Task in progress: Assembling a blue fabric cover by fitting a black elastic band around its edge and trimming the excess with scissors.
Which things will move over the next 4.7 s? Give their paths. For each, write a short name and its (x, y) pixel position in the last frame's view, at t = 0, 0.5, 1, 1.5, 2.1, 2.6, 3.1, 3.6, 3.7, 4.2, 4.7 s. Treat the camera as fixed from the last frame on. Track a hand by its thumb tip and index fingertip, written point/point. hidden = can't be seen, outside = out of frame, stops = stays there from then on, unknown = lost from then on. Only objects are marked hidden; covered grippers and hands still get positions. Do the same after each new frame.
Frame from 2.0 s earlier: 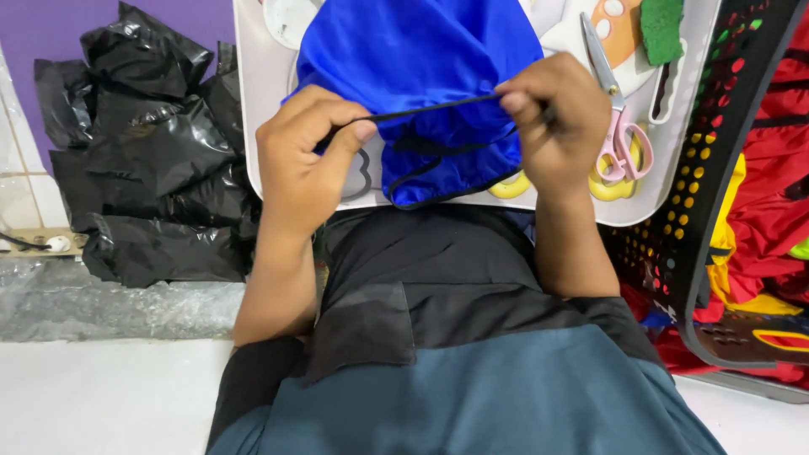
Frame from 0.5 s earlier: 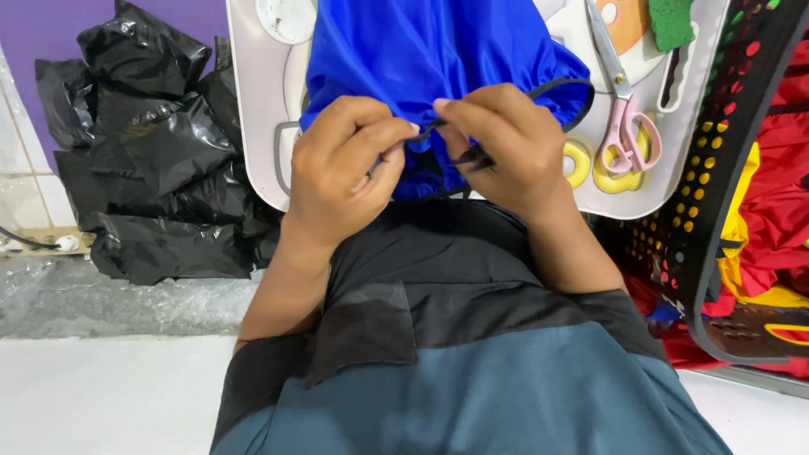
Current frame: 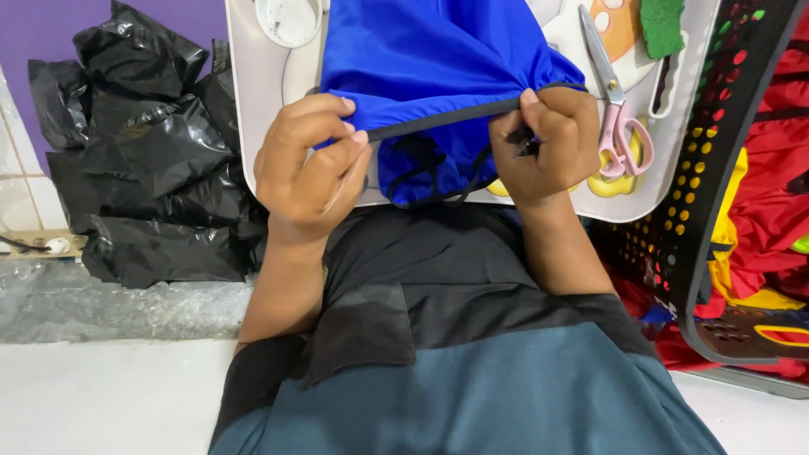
blue fabric cover with black elastic edge: (436, 78) (433, 82) (428, 74) (433, 86) (430, 86) (432, 63) (431, 69) (424, 70) (417, 82) (434, 84) (433, 92)
small black thread snips: (523, 139) (543, 134) (549, 126) (580, 85) (549, 96) (467, 141) (534, 85) (633, 7) (572, 50) (489, 158) (552, 159)
left hand: (351, 114)/(359, 146) (333, 113)/(337, 144) (327, 108)/(331, 133) (343, 110)/(345, 140) (356, 117)/(357, 123) (400, 122)/(412, 117) (296, 82)/(302, 86) (227, 25)/(202, 55) (303, 72)/(296, 88) (387, 127)/(395, 148) (350, 135)/(368, 165)
right hand: (535, 94)/(525, 101) (562, 91)/(544, 103) (546, 81)/(547, 90) (528, 76)/(533, 82) (500, 77)/(506, 83) (444, 103)/(440, 92) (517, 45)/(517, 55) outside (530, 10)/(539, 18) (479, 108)/(481, 111) (548, 109)/(546, 122)

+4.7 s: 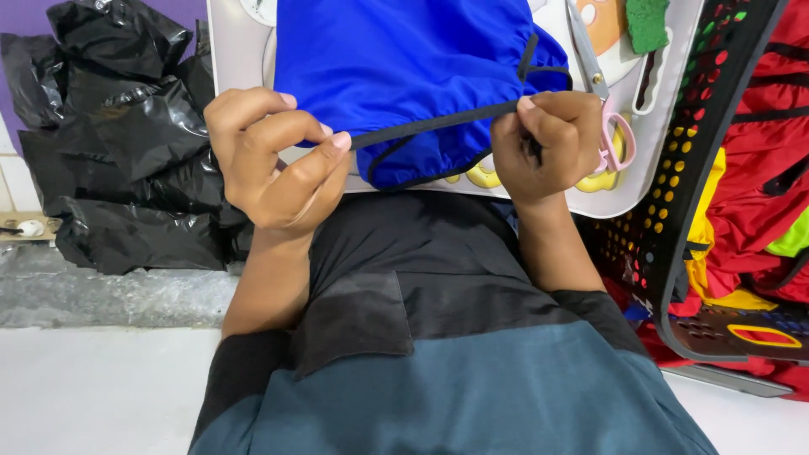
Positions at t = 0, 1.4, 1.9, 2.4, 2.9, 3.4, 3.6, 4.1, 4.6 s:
blue fabric cover with black elastic edge: (411, 73) (425, 68) (424, 73) (424, 74) (427, 74) (426, 65) (426, 64) (427, 72) (425, 74)
small black thread snips: (532, 149) (547, 139) (570, 106) (571, 103) (562, 99) (493, 177) (457, 173) (549, 141) (509, 180)
left hand: (322, 114)/(340, 145) (382, 121)/(402, 124) (358, 112)/(376, 132) (341, 111)/(354, 134) (345, 109)/(352, 137) (415, 133)/(407, 129) (376, 121)/(376, 138) (275, 118)/(274, 135) (381, 119)/(382, 137)
right hand: (529, 99)/(526, 110) (515, 112)/(508, 105) (532, 103)/(526, 104) (531, 103)/(526, 110) (523, 104)/(517, 111) (446, 143)/(459, 117) (434, 122)/(437, 123) (530, 100)/(536, 111) (481, 137)/(502, 135)

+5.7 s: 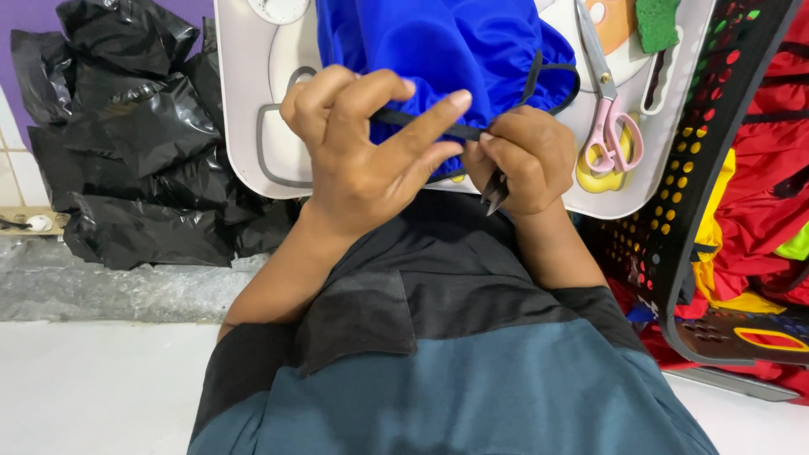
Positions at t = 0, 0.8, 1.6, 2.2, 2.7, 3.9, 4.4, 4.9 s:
blue fabric cover with black elastic edge: (436, 66) (438, 74) (438, 77) (437, 76) (439, 62) (437, 55) (430, 53) (449, 46)
small black thread snips: (496, 190) (509, 188) (500, 199) (502, 193) (506, 122) (530, 118) (488, 136) (484, 165)
left hand: (457, 135)/(463, 103) (271, 184)/(283, 182) (418, 149)/(421, 155) (429, 131)/(435, 135) (421, 104)/(426, 106) (411, 97)/(422, 102) unknown
right hand: (471, 140)/(492, 141) (490, 134)/(506, 139) (476, 142)/(492, 146) (475, 137)/(479, 141) (491, 139)/(519, 92) (514, 127)/(534, 99) (475, 130)/(464, 109) (432, 141)/(410, 126)

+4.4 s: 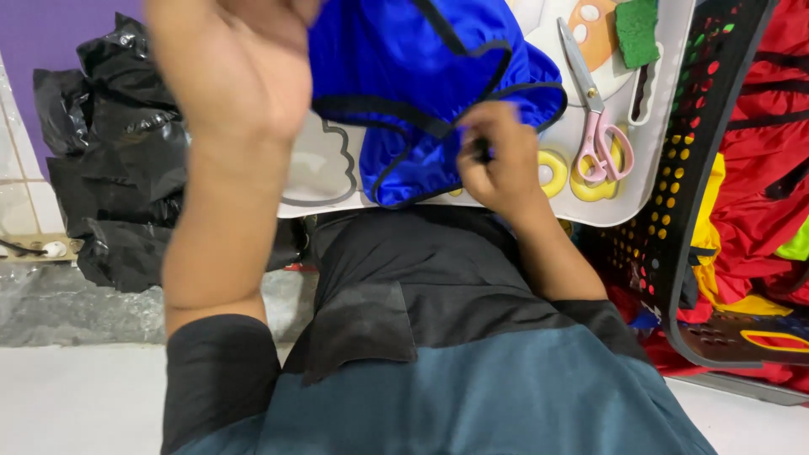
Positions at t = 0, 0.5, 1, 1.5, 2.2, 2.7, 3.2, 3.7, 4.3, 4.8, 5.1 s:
blue fabric cover with black elastic edge: (423, 76) (439, 69) (431, 65) (433, 80) (438, 79) (438, 79) (431, 85) (431, 81) (411, 85) (422, 86) (410, 82)
small black thread snips: (482, 150) (479, 177) (475, 206) (520, 184) (527, 176) (552, 150) (559, 122) (534, 151) (506, 205) stops
right hand: (469, 145)/(458, 125) (429, 157)/(408, 143) (456, 179)/(438, 168) (492, 136)/(492, 136) (518, 127)/(500, 130) (522, 128)/(516, 129) (523, 113)/(519, 121) (495, 129)/(500, 129) (493, 145)/(493, 150) (428, 211)/(437, 208) (430, 155)/(429, 152)

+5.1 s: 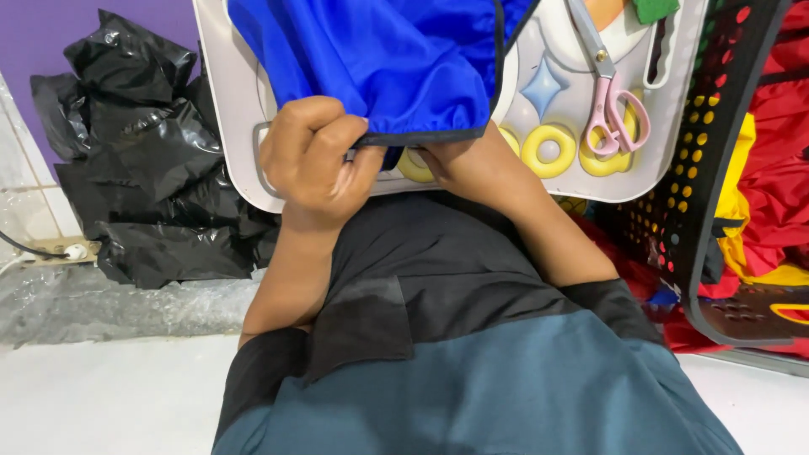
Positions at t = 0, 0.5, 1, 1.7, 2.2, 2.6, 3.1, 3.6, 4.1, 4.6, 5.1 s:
blue fabric cover with black elastic edge: (386, 66) (385, 66) (383, 69) (382, 70) (381, 67) (379, 74) (383, 71) (376, 69) (368, 74) (367, 70) (377, 70)
small black thread snips: (489, 195) (485, 194) (521, 180) (536, 170) (542, 148) (552, 120) (545, 123) (484, 178) (508, 173) (538, 157) (540, 89)
left hand: (355, 113)/(364, 129) (404, 139)/(403, 143) (384, 137)/(388, 153) (364, 146)/(355, 174) (399, 116)/(396, 117) (376, 129)/(371, 155) (392, 137)/(389, 142) (414, 133)/(405, 148) (331, 112)/(336, 135) (329, 113)/(337, 138) (338, 106)/(353, 109)
right hand: (419, 142)/(418, 139) (450, 136)/(451, 144) (519, 112)/(507, 119) (535, 109)/(523, 124) (515, 109)/(510, 108) (511, 105)/(512, 111) (502, 105)/(505, 108) (426, 147)/(448, 138) (496, 109)/(487, 117) (534, 100)/(521, 100) (500, 94)/(503, 99)

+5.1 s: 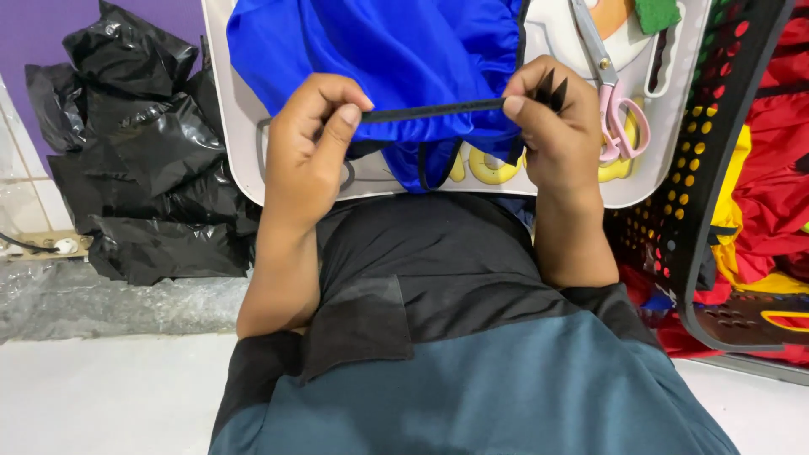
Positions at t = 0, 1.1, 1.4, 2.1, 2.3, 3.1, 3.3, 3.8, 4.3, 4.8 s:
blue fabric cover with black elastic edge: (389, 70) (377, 56) (385, 50) (361, 47) (363, 51) (387, 65) stops
small black thread snips: (549, 94) (488, 168) (456, 80) (483, 91) (517, 95) (544, 128) (527, 142) (488, 119) (455, 128) (438, 129)
left hand: (351, 104)/(365, 107) (363, 109)/(370, 96) (300, 60)/(327, 50) (350, 77)/(334, 80) (308, 91)/(322, 98) (337, 115)/(341, 141) (360, 126)/(354, 131) (393, 121)/(378, 115) (417, 121)/(388, 118) (411, 126)/(389, 125)
right hand: (509, 97)/(511, 102) (439, 123)/(457, 97) (431, 35)/(443, 55) (442, 34)/(431, 35) (481, 35)/(480, 46) (517, 82)/(517, 89) (494, 95)/(502, 100) (451, 93)/(461, 89) (443, 155)/(469, 94) (428, 149)/(447, 116)

